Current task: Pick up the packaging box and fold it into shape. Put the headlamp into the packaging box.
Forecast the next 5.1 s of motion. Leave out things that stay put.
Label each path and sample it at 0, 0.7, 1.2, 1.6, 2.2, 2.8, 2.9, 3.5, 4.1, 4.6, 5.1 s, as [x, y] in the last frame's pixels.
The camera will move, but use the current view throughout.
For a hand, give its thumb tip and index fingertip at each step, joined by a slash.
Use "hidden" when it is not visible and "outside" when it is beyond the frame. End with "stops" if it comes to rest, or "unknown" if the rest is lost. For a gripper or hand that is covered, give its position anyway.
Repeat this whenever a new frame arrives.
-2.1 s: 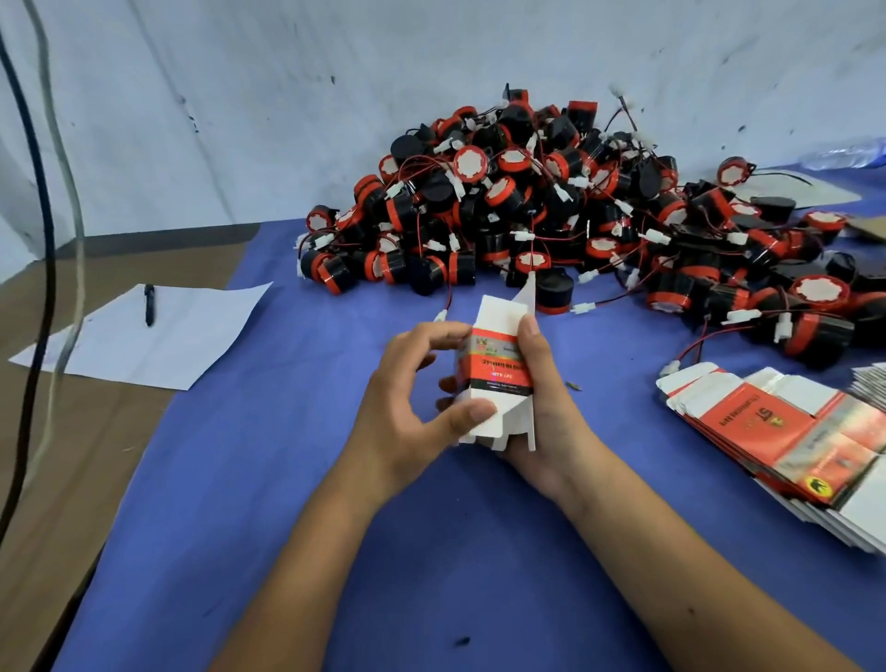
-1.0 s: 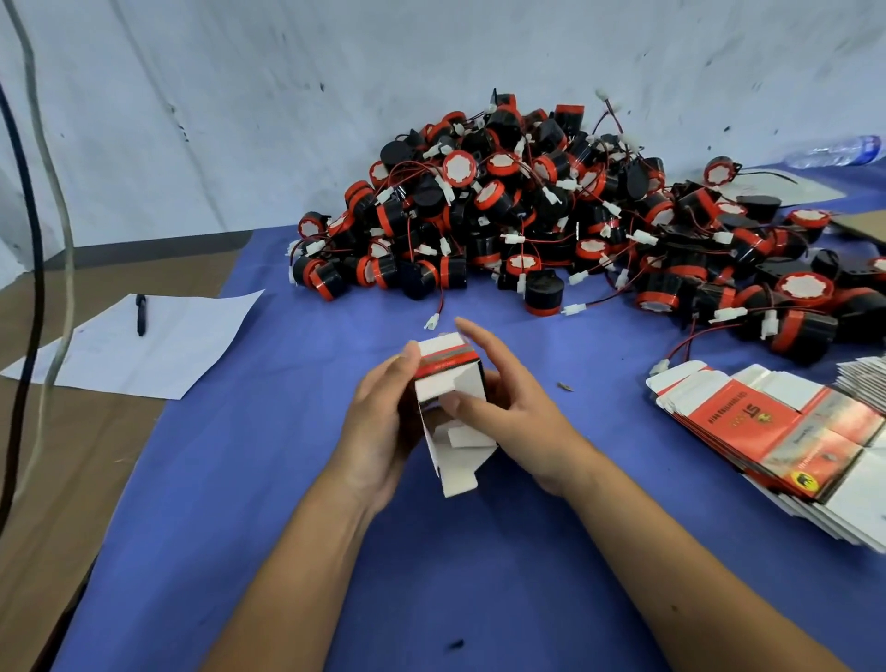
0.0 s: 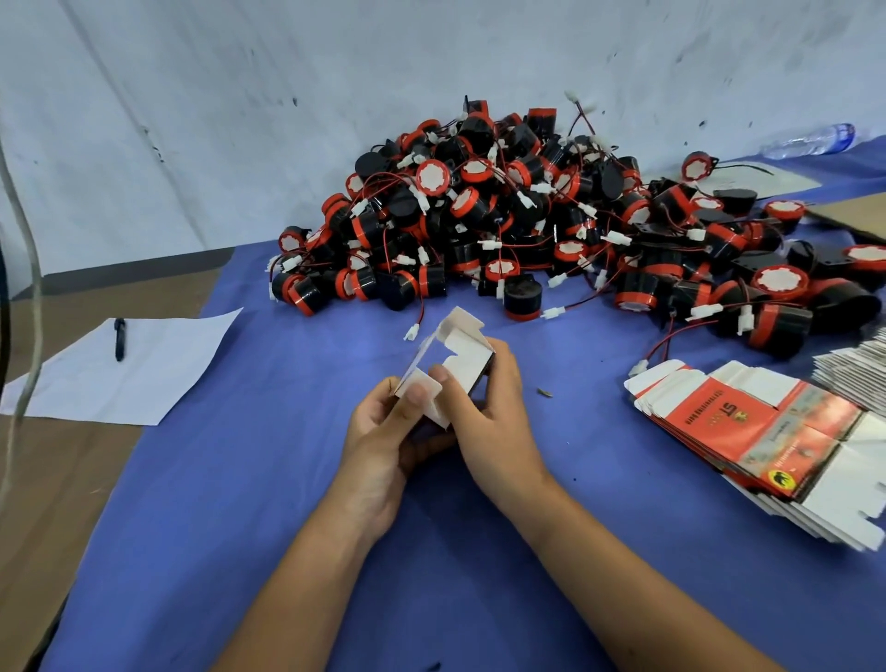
red and white packaging box: [447, 367] [410, 404] [371, 390] [383, 405] [413, 409] [394, 406] [385, 409] [420, 384] [404, 379] [399, 406] [414, 427]
black and red headlamp: [522, 296] [522, 296] [522, 296] [522, 296] [522, 296] [522, 296] [522, 296] [522, 296] [476, 341] [509, 313] [351, 365]
left hand: [440, 380]/[441, 390] [399, 382]/[402, 370] [375, 371]/[364, 349] [371, 369]/[387, 354] [385, 370]/[425, 358] [357, 357]/[402, 347] [342, 357]/[385, 344] [387, 381]/[385, 372] [367, 379]/[365, 373] [349, 398]/[363, 381] [349, 378]/[365, 356]
right hand: [433, 368]/[449, 346] [432, 391]/[427, 378] [385, 425]/[355, 359] [390, 398]/[433, 312] [418, 402]/[417, 354] [400, 420]/[413, 358] [394, 428]/[414, 359] [479, 329]/[464, 313] [461, 346]/[478, 326] [525, 275]/[480, 302] [338, 397]/[334, 335]

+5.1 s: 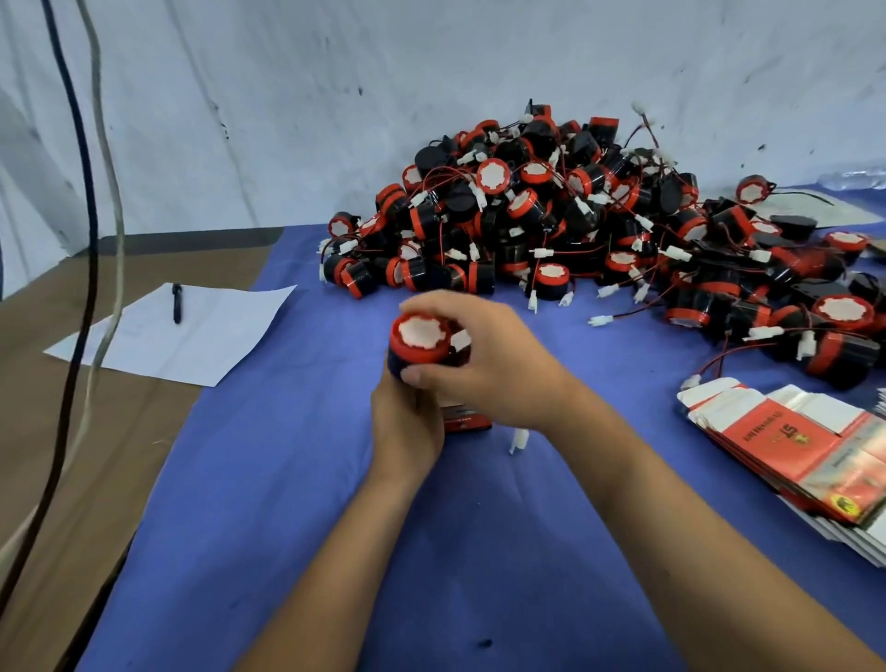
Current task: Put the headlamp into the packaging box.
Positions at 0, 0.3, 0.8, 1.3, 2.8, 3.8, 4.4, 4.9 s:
red and white packaging box: [464, 416] [441, 401] [458, 381] [460, 383] [459, 337] [465, 356] [468, 372] [485, 395]
black and red headlamp: [421, 346] [450, 357] [447, 384] [449, 386] hidden hidden [471, 386] [479, 394]
left hand: [406, 361]/[422, 342] [418, 374]/[437, 358] [447, 376]/[438, 364] [450, 376]/[444, 358] [448, 375]/[452, 367] [467, 406]/[459, 370] [471, 420]/[459, 366] [449, 378]/[462, 362]
right hand: [407, 376]/[407, 316] [445, 382]/[453, 340] [493, 344]/[514, 303] [513, 309]/[516, 322] [448, 362]/[449, 377] [450, 369]/[444, 375] [486, 363]/[473, 371] [502, 374]/[491, 350]

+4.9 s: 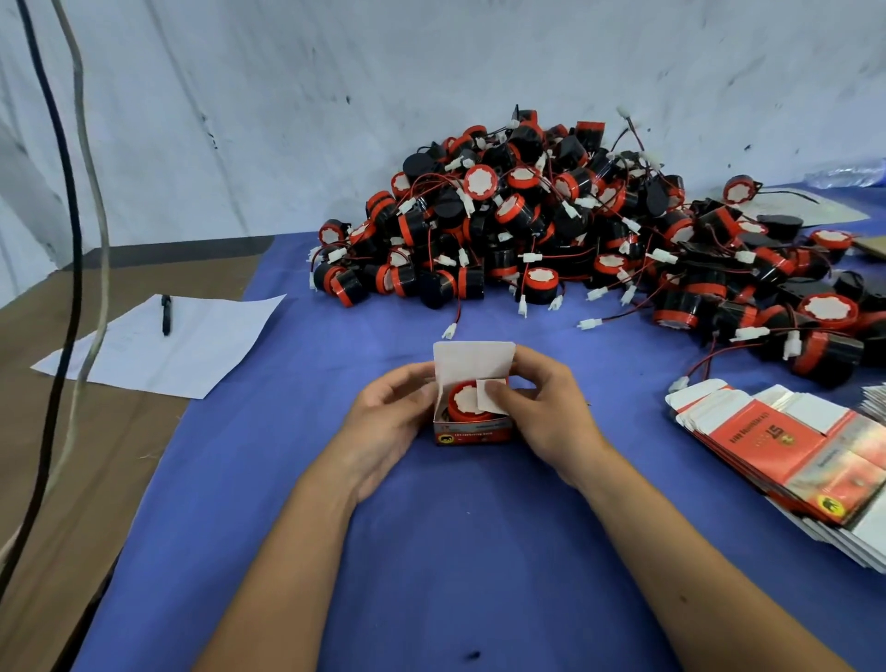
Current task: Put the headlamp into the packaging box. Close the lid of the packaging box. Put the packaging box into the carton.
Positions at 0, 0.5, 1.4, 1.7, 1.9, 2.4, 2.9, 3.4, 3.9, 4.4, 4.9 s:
red and white packaging box: [473, 402] [460, 418] [455, 412] [455, 411] [457, 410] [460, 408] [531, 409] hidden hidden hidden hidden
red and white packaging box: [803, 452] [803, 452] [803, 452] [803, 452] [803, 452] [803, 452] [803, 452] [803, 452] [803, 452] [781, 448] [515, 375]
left hand: [437, 387]/[450, 369] [422, 403]/[444, 389] [457, 446]/[452, 380] [452, 444]/[447, 375] [452, 445]/[448, 377] [451, 414]/[456, 402] [520, 403]/[535, 386] unknown
right hand: [490, 381]/[478, 357] [467, 414]/[471, 402] [478, 398]/[457, 382] [469, 402]/[464, 385] [469, 409]/[470, 402] [486, 413]/[474, 404] [568, 424]/[554, 389] unknown

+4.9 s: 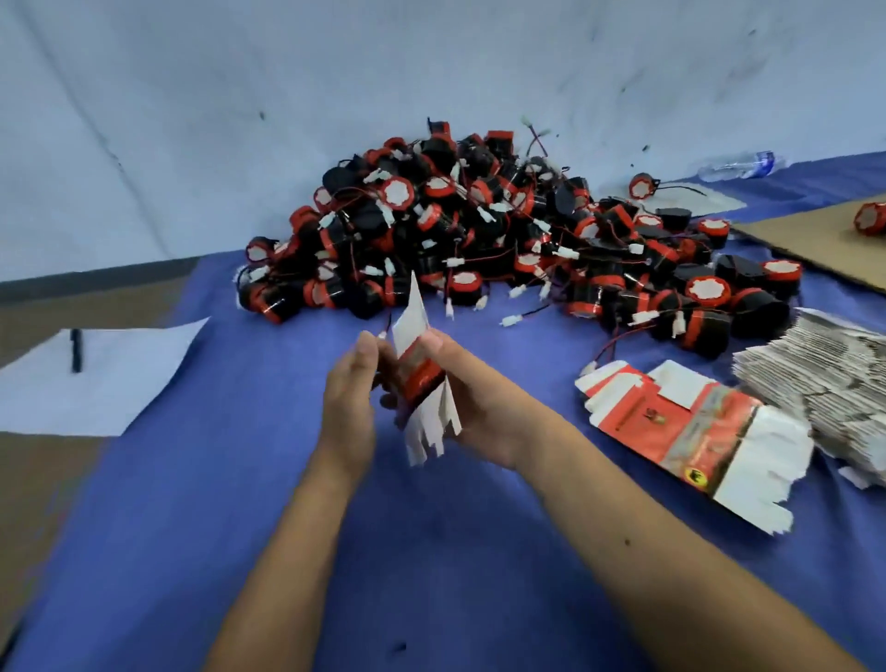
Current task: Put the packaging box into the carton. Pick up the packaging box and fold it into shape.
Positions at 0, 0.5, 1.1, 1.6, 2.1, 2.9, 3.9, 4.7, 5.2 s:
red and white packaging box: [422, 377] [384, 415] [416, 396] [415, 374] [428, 373] [395, 410] [413, 385] [399, 391] [379, 392]
left hand: [371, 328]/[405, 375] [369, 367]/[384, 379] [379, 350]/[406, 366] [415, 385]/[412, 358] [426, 380]/[419, 353] [389, 384]/[406, 377] [379, 361]/[399, 339] [352, 365]/[384, 344] [331, 367]/[360, 350]
right hand: [410, 336]/[403, 349] [378, 432]/[387, 336] [414, 374]/[412, 354] [414, 355]/[428, 351] [425, 354]/[447, 358] [410, 381]/[392, 386] [390, 375]/[396, 345] [387, 382]/[380, 365] [401, 368]/[365, 359]

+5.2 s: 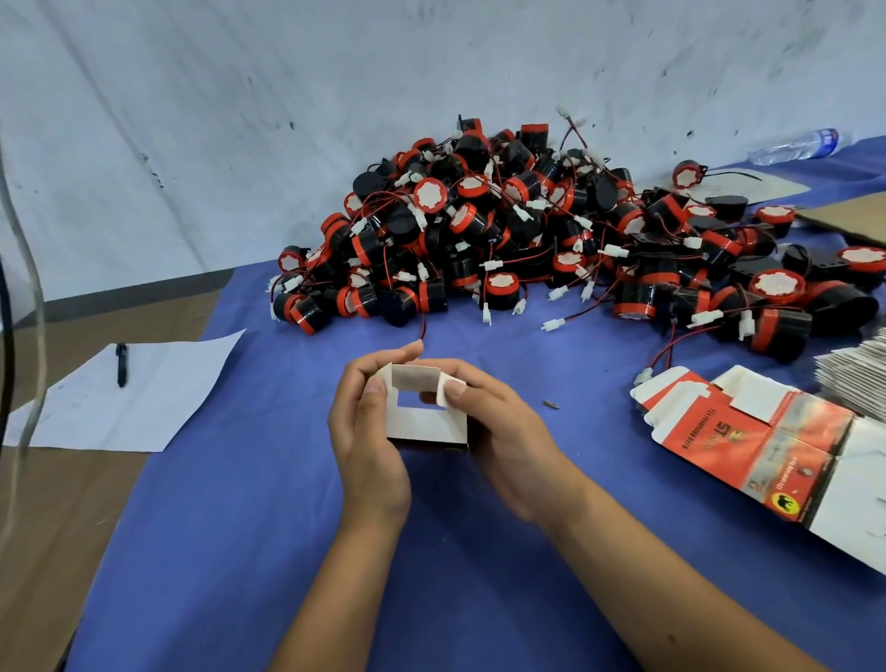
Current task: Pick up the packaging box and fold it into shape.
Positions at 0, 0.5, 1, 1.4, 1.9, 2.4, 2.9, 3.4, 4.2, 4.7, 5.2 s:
red and white packaging box: [425, 407] [425, 411] [451, 404] [446, 404] [451, 399] [434, 408] [428, 411] [451, 379] [454, 400] [448, 400] [450, 371]
left hand: [374, 381]/[403, 363] [373, 383]/[401, 376] [400, 384]/[411, 357] [406, 385]/[410, 353] [413, 377]/[424, 348] [384, 369]/[409, 379] [404, 396]/[410, 389] [429, 397]/[408, 341] [476, 429]/[435, 344] [473, 431]/[430, 343] [430, 381]/[414, 374]
right hand: [448, 382]/[409, 372] [430, 403]/[409, 375] [477, 353]/[483, 373] [458, 361]/[469, 376] [460, 363]/[486, 390] [453, 387]/[476, 359] [440, 372]/[444, 398] [461, 358]/[444, 356] [453, 395]/[446, 368] [454, 394]/[442, 358] [438, 445]/[424, 410]

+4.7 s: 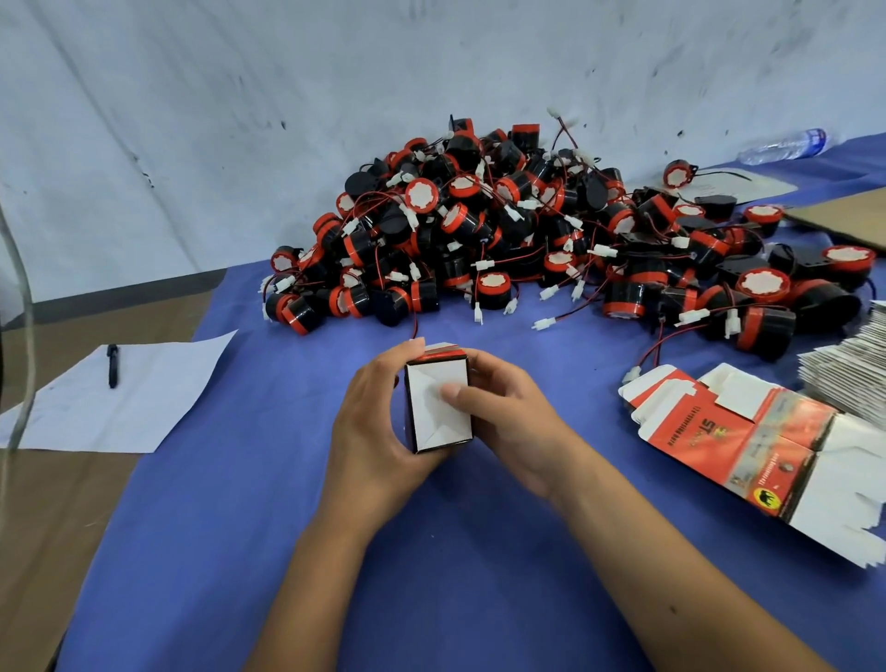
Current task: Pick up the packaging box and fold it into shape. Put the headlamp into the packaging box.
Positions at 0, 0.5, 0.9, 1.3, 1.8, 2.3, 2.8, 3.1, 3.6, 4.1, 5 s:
red and white packaging box: [438, 399] [440, 370] [419, 383] [417, 384] [398, 399] [407, 442] [398, 384] [395, 389] [406, 381] [415, 389] [399, 378]
black and red headlamp: [493, 290] [493, 290] [491, 285] [470, 317] [466, 360] [375, 387] [400, 400] [399, 413] [400, 416] [417, 405] [502, 353]
left hand: [462, 429]/[419, 343] [419, 381]/[403, 374] [389, 388]/[383, 385] [382, 388]/[383, 387] [355, 389]/[363, 400] [388, 410]/[396, 399] [363, 381]/[385, 413] [364, 387]/[383, 418] [382, 380]/[395, 415] [409, 417]/[414, 383] [409, 424]/[376, 381]
right hand: [443, 393]/[431, 357] [428, 444]/[414, 410] [498, 322]/[486, 296] [474, 329]/[464, 304] [448, 358]/[486, 350] [346, 403]/[373, 353] [378, 416]/[413, 379] [384, 436]/[412, 397] [388, 436]/[424, 427] [403, 424]/[410, 415] [510, 342]/[455, 336]

